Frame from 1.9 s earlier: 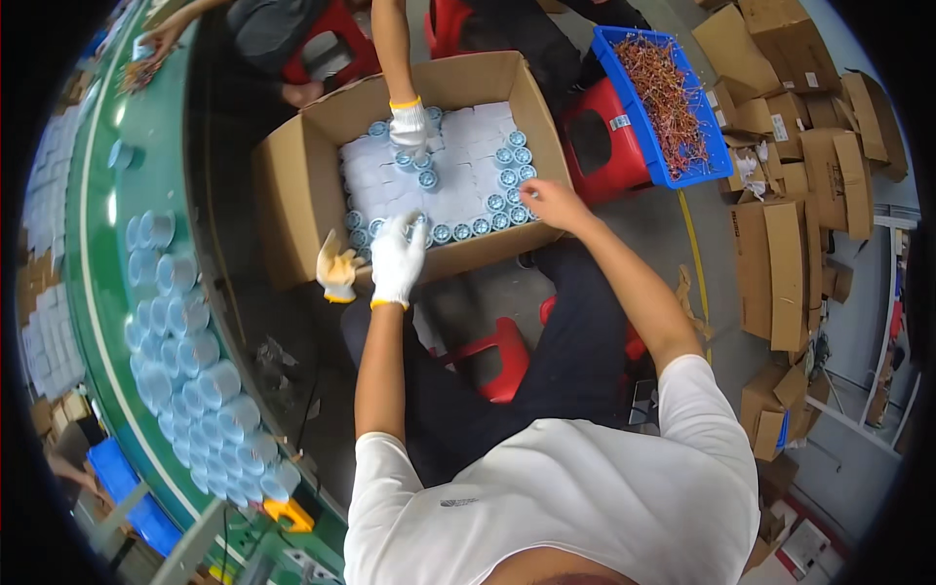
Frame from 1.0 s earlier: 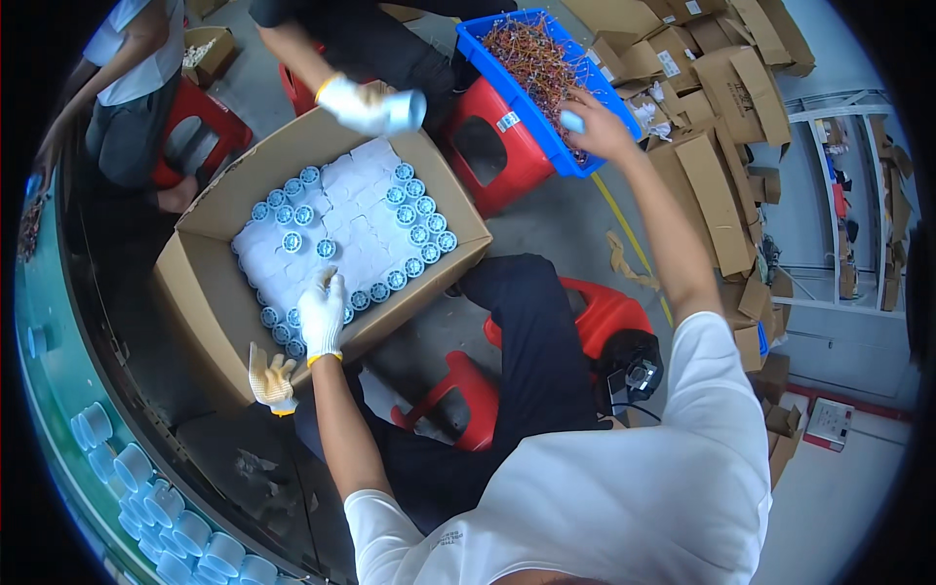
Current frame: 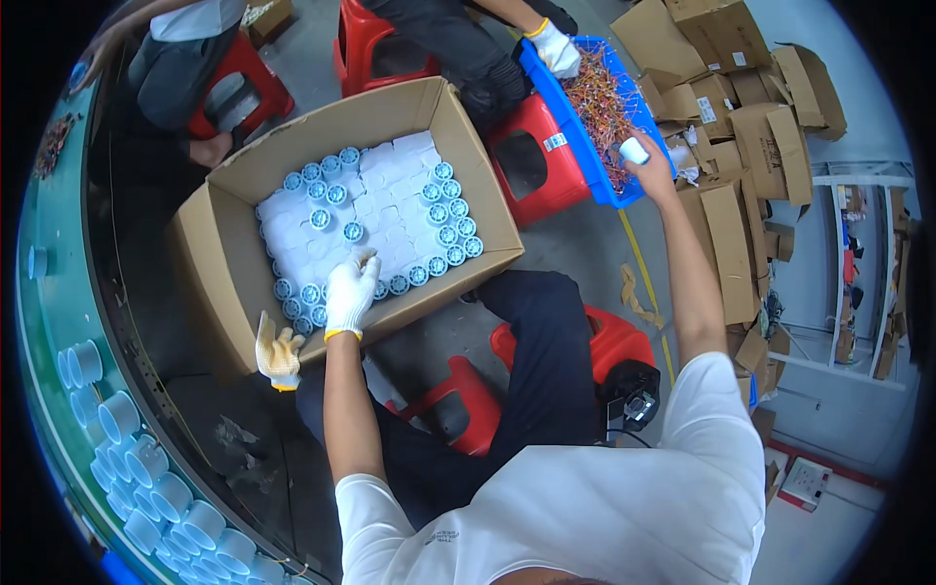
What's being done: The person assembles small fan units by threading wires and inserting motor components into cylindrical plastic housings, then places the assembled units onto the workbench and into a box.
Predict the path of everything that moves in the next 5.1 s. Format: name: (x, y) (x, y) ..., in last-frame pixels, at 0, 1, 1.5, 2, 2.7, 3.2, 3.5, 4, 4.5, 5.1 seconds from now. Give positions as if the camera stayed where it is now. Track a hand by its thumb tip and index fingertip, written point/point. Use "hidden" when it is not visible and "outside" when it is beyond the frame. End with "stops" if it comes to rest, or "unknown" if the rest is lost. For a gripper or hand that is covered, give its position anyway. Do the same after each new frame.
light blue cylindrical housing: (633, 151) (407, 232) (426, 218) (417, 241) (412, 251) (411, 250) (406, 231) (399, 233) (397, 234) (397, 245)
small wired component: hidden (377, 233) (358, 254) (370, 254) (376, 254) (379, 254) (380, 243) hidden hidden hidden
left hand: (377, 258)/(373, 251) (360, 244)/(360, 232) (371, 249)/(374, 249) (387, 255)/(388, 251) (391, 256)/(391, 255) (394, 250)/(389, 242) (388, 250)/(383, 239) (385, 250)/(386, 235) (392, 254)/(385, 234) (392, 256)/(388, 236)
right hand: (620, 170)/(622, 137) (406, 252)/(383, 220) (433, 202)/(422, 201) (411, 217)/(405, 230) (404, 226)/(400, 240) (404, 224)/(396, 232) (411, 212)/(396, 216) (408, 217)/(400, 218) (404, 218)/(395, 212) (401, 236)/(390, 230)

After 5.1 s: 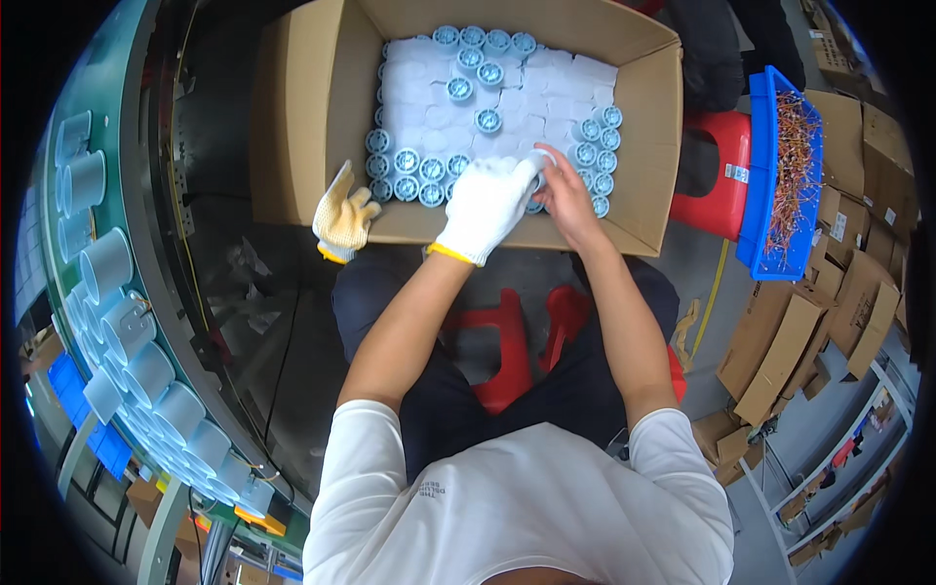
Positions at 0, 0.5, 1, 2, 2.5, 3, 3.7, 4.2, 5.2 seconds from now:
light blue cylindrical housing: (537, 171) (524, 185) (514, 193) (515, 184) (542, 177) (570, 165) (515, 176) (528, 179) (552, 175)
left hand: (529, 183)/(538, 160) (524, 188)/(539, 166) (526, 199)/(517, 162) (525, 187)/(520, 156) (515, 149)/(534, 146) (528, 186)/(531, 191) (513, 193)/(518, 198) (505, 171)/(514, 170) (522, 166)/(550, 159)
right hand: (544, 163)/(532, 149) (537, 169)/(520, 155) (523, 169)/(507, 168) (518, 176)/(512, 161) (576, 150)/(518, 163) (597, 146)/(550, 158) (537, 158)/(512, 181) (768, 371)/(748, 288) (538, 185)/(559, 150)

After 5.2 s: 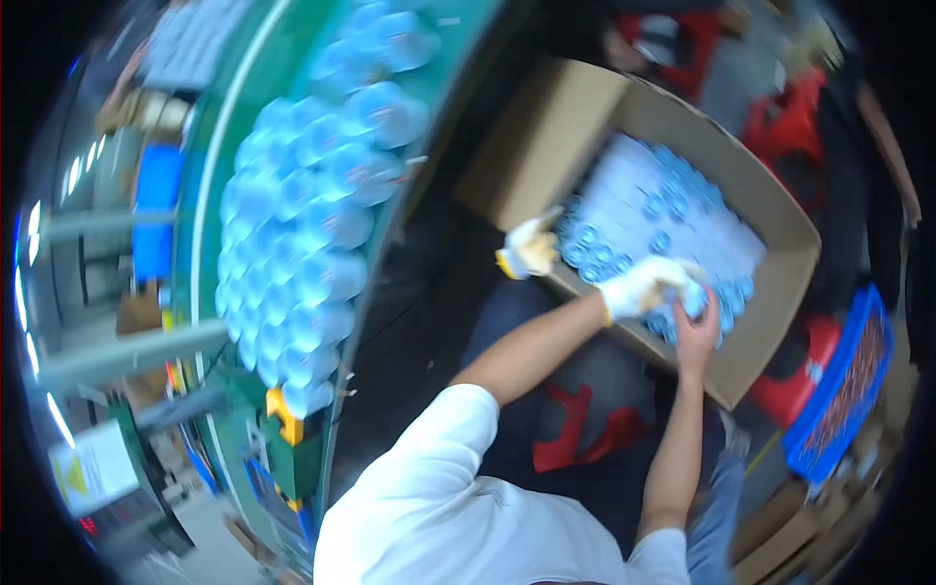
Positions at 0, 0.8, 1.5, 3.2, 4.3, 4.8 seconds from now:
light blue cylindrical housing: (690, 297) (547, 258) hidden hidden hidden hidden
left hand: (679, 279)/(697, 284) (540, 230)/(549, 219) (577, 236)/(580, 228) (613, 345)/(609, 342) (605, 373)/(602, 360) (597, 376)/(593, 360)
right hand: (674, 300)/(700, 281) (274, 223)/(260, 151) (582, 527)/(582, 524) (592, 523)/(589, 511) (561, 520)/(559, 508) (550, 535)/(549, 523)

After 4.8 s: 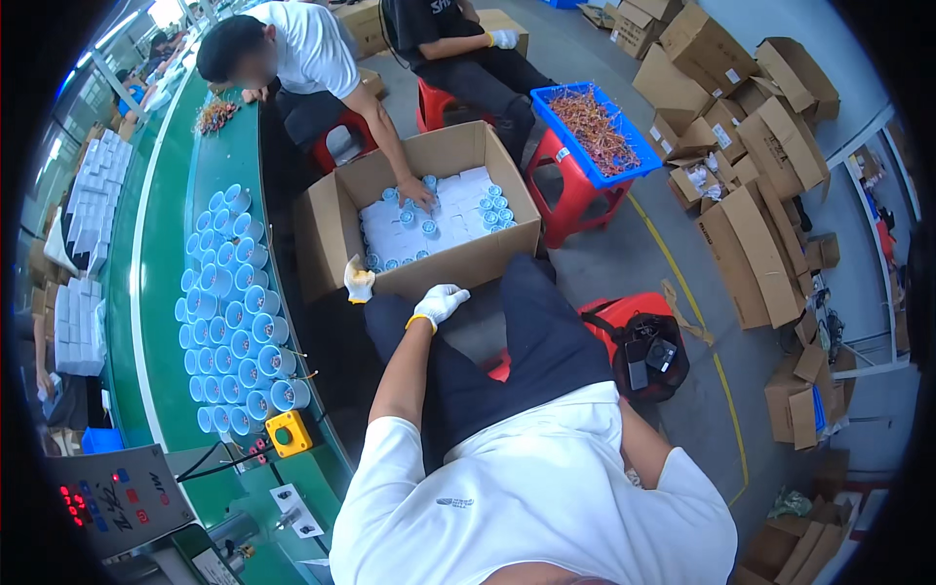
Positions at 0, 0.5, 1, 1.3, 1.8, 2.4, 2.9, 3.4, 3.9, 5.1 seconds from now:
light blue cylindrical housing: (491, 218) (491, 218) (491, 218) (489, 215) (486, 211) (621, 163) (471, 201) (466, 198) (458, 206) (448, 201)
left hand: (466, 294)/(461, 297) (465, 298)/(459, 301) (451, 222)/(450, 226) (467, 203)/(466, 207) (469, 209)/(473, 212) (472, 203)/(473, 209) (447, 197)/(461, 204) (448, 203)/(446, 208) (451, 207)/(445, 215) (449, 207)/(443, 203)
right hand: (582, 393)/(574, 394) (614, 402)/(614, 394) (478, 209)/(486, 205) (494, 222)/(501, 212) (482, 222)/(485, 209) (607, 151)/(616, 155) (460, 197)/(463, 204) (467, 188)/(461, 193) (458, 197)/(453, 202) (454, 195)/(442, 203)

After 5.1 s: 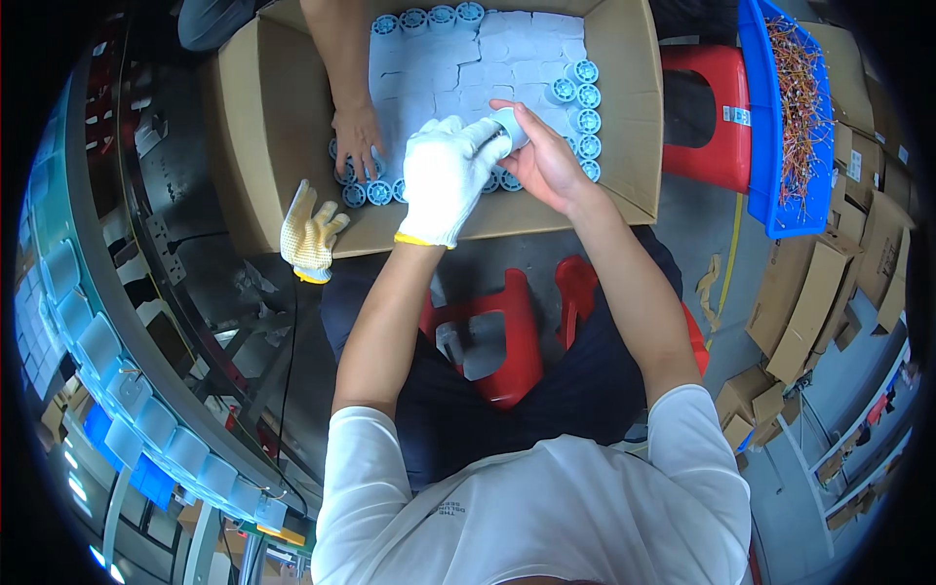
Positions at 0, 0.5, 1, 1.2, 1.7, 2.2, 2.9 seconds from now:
light blue cylindrical housing: (506, 130) (508, 131) (500, 139) (500, 140) (499, 149) (447, 457) (386, 577)
left hand: (503, 142)/(492, 124) (503, 146)/(498, 121) (508, 142)/(488, 96) (510, 145)/(497, 99) (514, 160)/(503, 102) (467, 477)/(422, 433) (407, 584)/(380, 578)
right hand: (522, 105)/(490, 104) (528, 103)/(493, 104) (522, 107)/(485, 108) (524, 110)/(486, 110) (522, 120)/(484, 117) (459, 437)/(416, 432) outside/(369, 560)

